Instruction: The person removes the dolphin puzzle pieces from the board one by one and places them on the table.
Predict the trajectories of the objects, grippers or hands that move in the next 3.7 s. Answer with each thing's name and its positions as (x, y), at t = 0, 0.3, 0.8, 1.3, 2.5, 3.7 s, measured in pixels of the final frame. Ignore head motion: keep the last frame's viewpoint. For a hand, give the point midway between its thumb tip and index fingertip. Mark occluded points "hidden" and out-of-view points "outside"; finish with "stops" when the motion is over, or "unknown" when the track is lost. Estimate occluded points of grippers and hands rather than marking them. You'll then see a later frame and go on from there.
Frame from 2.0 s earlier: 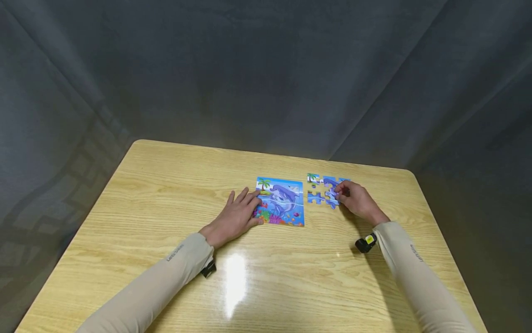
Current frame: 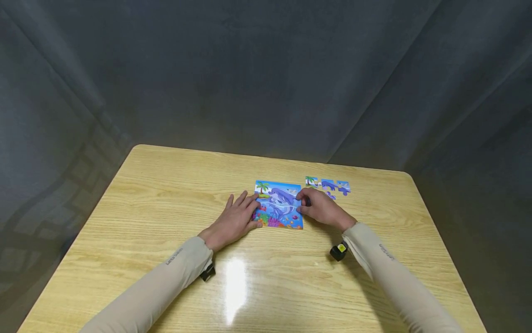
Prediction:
blue sea edge puzzle piece: (293, 203) (293, 204) (293, 203) (293, 203) (295, 202) (308, 200)

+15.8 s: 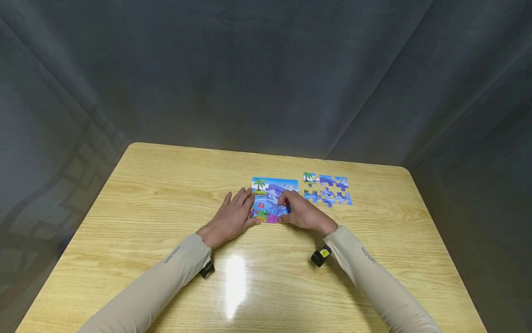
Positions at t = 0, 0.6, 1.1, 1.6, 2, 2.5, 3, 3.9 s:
pink coral edge puzzle piece: (274, 216) (276, 214) (284, 210) (305, 207) (321, 209) (333, 213) stops
right hand: (281, 215) (283, 210) (295, 203) (316, 204) (332, 205) (344, 209) (342, 210) (339, 209)

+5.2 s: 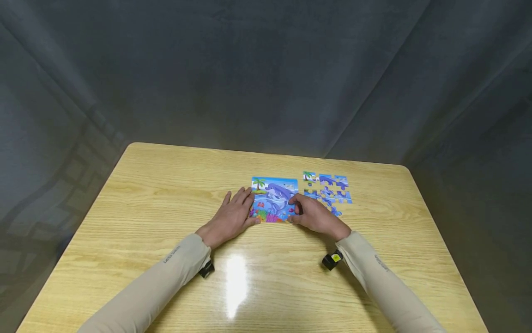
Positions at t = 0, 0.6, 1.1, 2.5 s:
red fish corner puzzle piece: hidden (290, 215) (291, 213) (326, 205)

